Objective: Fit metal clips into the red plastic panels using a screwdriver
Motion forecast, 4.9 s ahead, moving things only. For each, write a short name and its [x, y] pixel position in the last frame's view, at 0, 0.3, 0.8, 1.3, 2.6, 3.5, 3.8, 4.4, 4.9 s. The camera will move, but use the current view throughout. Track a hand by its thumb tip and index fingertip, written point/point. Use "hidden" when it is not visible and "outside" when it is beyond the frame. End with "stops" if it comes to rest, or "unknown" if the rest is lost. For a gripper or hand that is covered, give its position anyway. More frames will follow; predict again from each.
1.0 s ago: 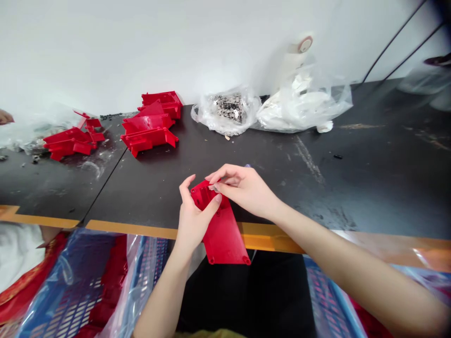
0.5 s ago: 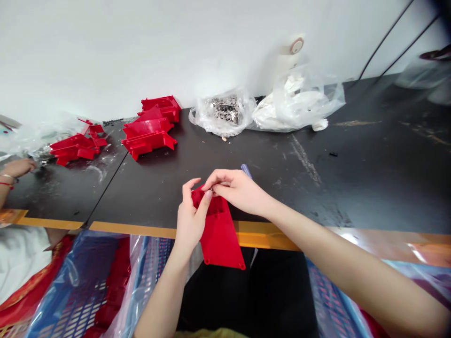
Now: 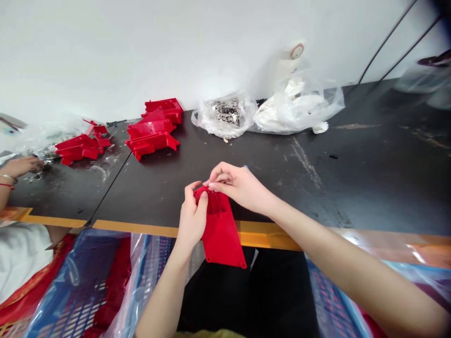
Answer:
red plastic panel: [221, 228] [220, 230] [219, 230] [219, 232] [219, 228] [185, 170] [183, 200] [163, 210] [164, 209]
purple-handled screwdriver: [246, 173] [246, 173] [246, 173] [246, 173] [246, 173] [251, 186] [252, 186] [231, 184] [185, 219]
small metal clip: [206, 185] [206, 185] [212, 189] hidden hidden hidden hidden hidden [252, 175]
left hand: [204, 192]/[200, 184] [205, 194]/[201, 187] [207, 193]/[207, 191] [206, 194]/[206, 190] [206, 194]/[205, 189] [184, 172]/[169, 159] [180, 212]/[191, 217] [179, 233]/[171, 222] [161, 239]/[163, 231]
right hand: [210, 185]/[212, 184] [216, 185]/[213, 190] [214, 186]/[214, 191] [211, 192]/[208, 199] [207, 190]/[212, 195] [239, 179]/[247, 179] [242, 180]/[253, 175] [211, 179]/[234, 195] [187, 223]/[182, 234]

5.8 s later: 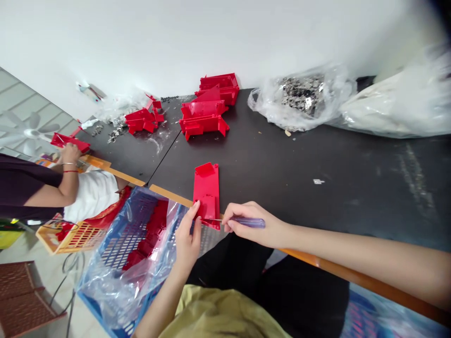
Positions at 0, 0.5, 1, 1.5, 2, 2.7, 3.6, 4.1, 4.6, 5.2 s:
red plastic panel: [207, 195] [207, 199] [208, 190] [218, 196] [214, 199] [242, 206] [241, 201] stops
purple-handled screwdriver: [236, 222] [252, 207] [276, 186] [336, 201] [310, 198] [331, 226] [319, 214] stops
left hand: [198, 220]/[200, 204] [210, 229]/[205, 203] [201, 210]/[201, 209] [225, 230]/[218, 198] [218, 224]/[210, 201] [248, 242]/[257, 232] [240, 237]/[253, 237] [234, 232]/[232, 223] [233, 230]/[235, 228] [229, 211]/[226, 203]
right hand: [227, 227]/[227, 232] [241, 206]/[237, 208] [258, 175]/[259, 188] [311, 187]/[306, 199] [315, 199]/[308, 191] [330, 223]/[316, 214] [322, 182]/[319, 180] [318, 181]/[320, 180] [316, 186]/[320, 185] [322, 187]/[321, 184]

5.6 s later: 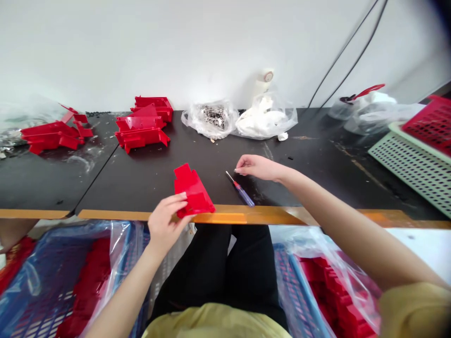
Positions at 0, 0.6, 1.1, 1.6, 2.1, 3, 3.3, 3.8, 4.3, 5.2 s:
red plastic panel: [192, 192] [199, 202] [175, 179] [201, 206] [198, 209] [196, 209] [196, 210] [196, 209] [196, 209] [192, 208]
small metal clip: [235, 171] [233, 173] [231, 175] [239, 185] [202, 180] [186, 177] [185, 178] [183, 179] [184, 180] [188, 182]
left hand: [192, 209]/[187, 203] [204, 231]/[202, 227] [171, 183]/[164, 178] [188, 174]/[189, 183] [190, 177]/[188, 185] [187, 184]/[190, 183] [187, 186]/[190, 183] [186, 185]/[189, 183] [186, 185]/[189, 183] [179, 183]/[179, 184]
right hand: [237, 171]/[237, 171] [219, 207]/[221, 207] [232, 172]/[233, 171] [239, 183]/[241, 177] [204, 178]/[207, 177] [191, 178]/[190, 181] [191, 179]/[189, 182] [191, 179]/[188, 182] [191, 180]/[190, 182] [238, 190]/[248, 193]

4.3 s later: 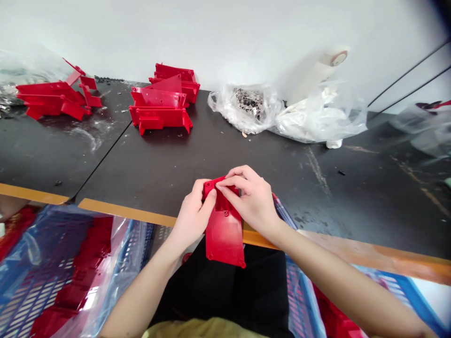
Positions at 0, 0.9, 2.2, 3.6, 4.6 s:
red plastic panel: [224, 223] [218, 219] [235, 226] [286, 258] [441, 272]
purple-handled screwdriver: [280, 207] [282, 202] [311, 161] [332, 197] hidden
small metal clip: [216, 185] [217, 187] [232, 189] hidden [381, 255]
left hand: [214, 189]/[215, 186] [205, 186]/[203, 186] [224, 186]/[222, 192] [272, 200]/[276, 199] [369, 269]/[398, 303]
right hand: [222, 184]/[219, 186] [277, 204]/[286, 209] [305, 135]/[290, 168] [291, 201]/[288, 202] unknown

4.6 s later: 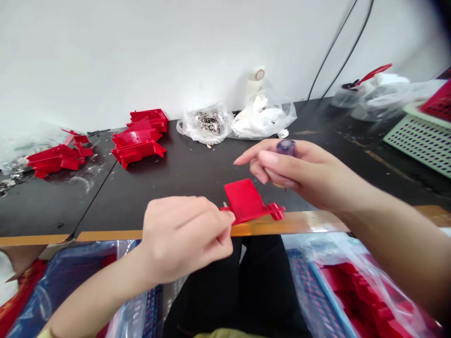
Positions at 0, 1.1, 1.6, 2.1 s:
red plastic panel: [250, 205] [225, 222] [225, 210] [223, 208]
purple-handled screwdriver: [284, 150] [239, 158] [264, 210] [256, 215]
left hand: [222, 215]/[231, 228] [214, 258]/[223, 256] [212, 238]/[224, 237] [202, 237]/[220, 246]
right hand: [255, 152]/[236, 167] [235, 130]/[236, 160] [267, 208]/[256, 206] [256, 224]/[251, 214]

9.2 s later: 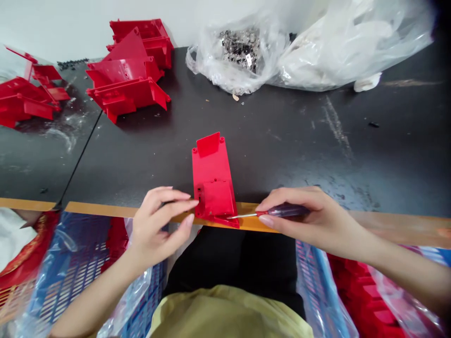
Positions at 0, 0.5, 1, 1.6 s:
purple-handled screwdriver: [269, 213] [259, 214] [260, 213] [255, 214]
left hand: [187, 211]/[197, 206] [230, 234]/[226, 183] [217, 198]/[230, 183] [220, 199]/[227, 184]
right hand: [260, 220]/[260, 217] [252, 217]/[254, 218] [253, 215]/[253, 218] [249, 213]/[249, 218]

